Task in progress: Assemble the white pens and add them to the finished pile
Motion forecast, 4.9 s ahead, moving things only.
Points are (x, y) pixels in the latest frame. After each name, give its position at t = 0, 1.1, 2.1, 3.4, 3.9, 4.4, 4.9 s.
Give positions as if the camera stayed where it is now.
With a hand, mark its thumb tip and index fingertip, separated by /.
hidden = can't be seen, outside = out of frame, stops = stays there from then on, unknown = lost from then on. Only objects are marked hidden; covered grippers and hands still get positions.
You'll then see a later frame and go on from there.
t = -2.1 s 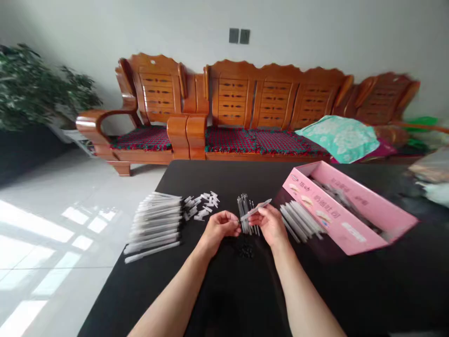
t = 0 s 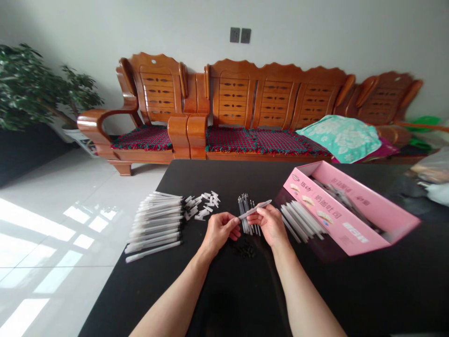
white pen barrel: (255, 210) (256, 209) (255, 210) (255, 210) (256, 210) (256, 211) (266, 210)
left hand: (242, 218)/(238, 225) (240, 216)/(240, 226) (240, 217)/(242, 225) (243, 220)/(239, 228) (240, 214)/(242, 227) (245, 226)/(243, 233) (242, 228)/(253, 222)
right hand: (257, 209)/(259, 207) (257, 209)/(259, 208) (257, 209)/(259, 207) (258, 210)/(259, 208) (257, 209)/(259, 210) (258, 209)/(259, 211) (268, 206)/(269, 193)

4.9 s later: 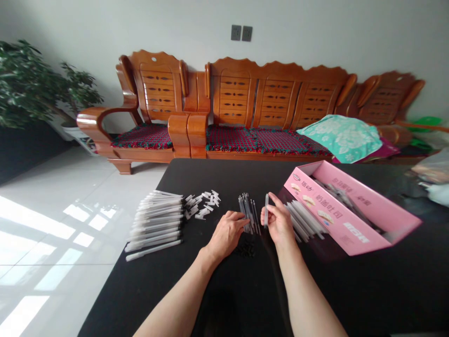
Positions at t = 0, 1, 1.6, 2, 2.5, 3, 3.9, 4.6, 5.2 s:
white pen barrel: (267, 210) (263, 204) (259, 210) (256, 211) (257, 213) (235, 204) hidden hidden hidden
white pen cap: hidden (226, 210) (229, 213) (238, 217) (241, 219) (220, 209) hidden hidden hidden
left hand: (243, 227)/(254, 222) (227, 209)/(226, 212) (232, 211)/(229, 211) (241, 215)/(238, 215) (245, 219)/(244, 222) (218, 209)/(221, 208) (138, 229)/(139, 221) (245, 227)/(253, 223) (241, 229)/(245, 226)
right hand: (269, 205)/(270, 193) (264, 205)/(260, 204) (258, 209)/(256, 208) (255, 210)/(253, 209) (256, 209)/(254, 212) (268, 202)/(259, 202) (272, 203)/(271, 204) (272, 204)/(272, 210) (271, 203)/(270, 208)

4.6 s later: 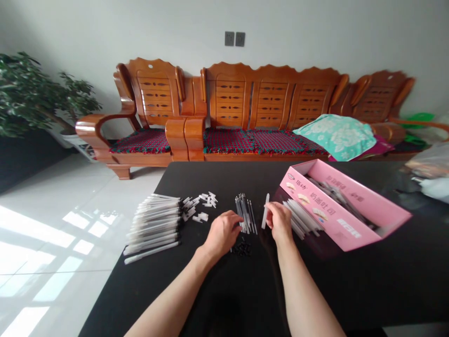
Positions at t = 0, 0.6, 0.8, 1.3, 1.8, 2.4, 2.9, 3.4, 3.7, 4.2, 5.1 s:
white pen barrel: (265, 211) (263, 210) (258, 211) (255, 211) (256, 209) (270, 203) (257, 207) (253, 211) (263, 206) (260, 207) (251, 209)
thin ink refill: hidden hidden (226, 209) (224, 206) (225, 208) (241, 214) (239, 217) hidden hidden hidden hidden
left hand: (241, 226)/(248, 223) (238, 229)/(241, 226) (227, 220)/(227, 213) (221, 218)/(219, 220) (218, 217)/(220, 219) (228, 222)/(231, 223) (233, 222)/(237, 221) (243, 225)/(239, 214) (243, 234)/(253, 238) (239, 223)/(243, 219) (238, 218)/(235, 218)
right hand: (267, 203)/(267, 209) (266, 202)/(265, 207) (261, 203)/(261, 208) (258, 204)/(258, 208) (259, 204)/(260, 206) (275, 201)/(273, 202) (261, 204)/(263, 204) (256, 208)/(256, 207) (265, 204)/(266, 204) (263, 205)/(264, 204) (256, 207)/(257, 206)

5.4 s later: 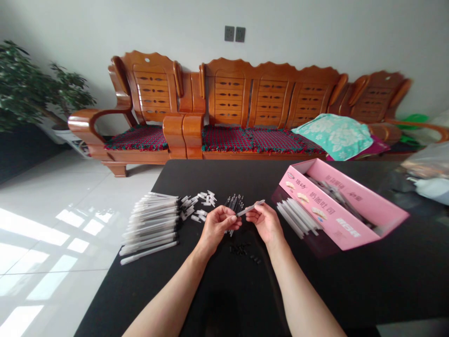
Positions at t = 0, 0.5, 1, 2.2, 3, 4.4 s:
left hand: (238, 216)/(234, 217) (237, 217)/(234, 219) (234, 213)/(233, 224) (237, 218)/(232, 214) (237, 225)/(234, 227) (202, 212)/(206, 212)

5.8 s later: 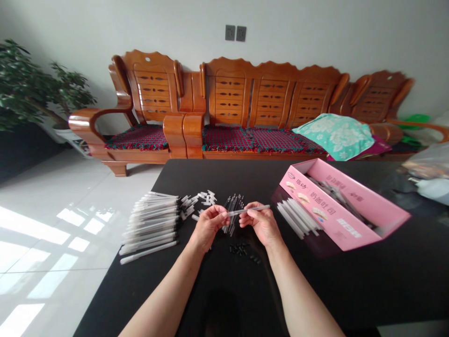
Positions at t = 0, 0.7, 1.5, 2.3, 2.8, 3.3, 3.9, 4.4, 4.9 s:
white pen barrel: (251, 210) (250, 211) (226, 207) hidden hidden hidden hidden hidden hidden
white pen barrel: hidden hidden hidden hidden hidden (260, 208) (260, 207) (269, 202) (266, 203)
white pen cap: (231, 213) (234, 215) (211, 208) hidden hidden hidden hidden hidden hidden
thin ink refill: hidden hidden (219, 214) (219, 214) (219, 214) (224, 206) (226, 205) (240, 211) (238, 215)
left hand: (230, 213)/(226, 214) (236, 216)/(233, 217) (207, 209)/(210, 210) (133, 223)/(136, 218) (174, 209)/(176, 205) (218, 215)/(221, 215) (218, 214)/(218, 219) (225, 220)/(225, 224) (224, 220)/(225, 225)
right hand: (249, 211)/(247, 209) (247, 210)/(246, 210) (254, 204)/(249, 202) (256, 203)/(253, 203) (285, 214)/(286, 215) (262, 203)/(263, 207) (263, 203)/(263, 207) (274, 201)/(272, 204) (270, 201)/(269, 204)

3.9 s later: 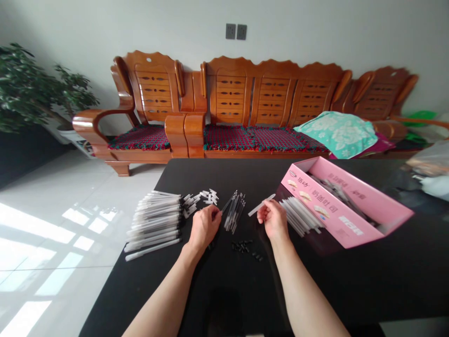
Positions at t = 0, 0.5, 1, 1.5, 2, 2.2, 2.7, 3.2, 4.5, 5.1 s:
white pen barrel: (262, 205) (271, 200) (268, 201) (250, 211) (263, 204) (263, 203) (265, 203) (262, 204) (251, 209) (251, 209)
thin ink refill: (228, 203) (242, 209) (240, 213) hidden hidden hidden hidden hidden hidden hidden
left hand: (220, 213)/(220, 217) (227, 218)/(227, 222) (226, 218)/(227, 223) (239, 224)/(239, 219) (209, 211)/(212, 207) (218, 212)/(221, 209) (235, 242)/(240, 243) (237, 227)/(238, 224) (238, 220)/(233, 219) (238, 219)/(232, 220)
right hand: (265, 201)/(265, 205) (275, 199)/(273, 203) (272, 199)/(271, 202) (253, 205)/(253, 208) (267, 202)/(266, 201) (267, 202)/(266, 201) (268, 202)/(268, 202) (266, 202)/(265, 202) (255, 205)/(254, 205) (254, 205)/(254, 205)

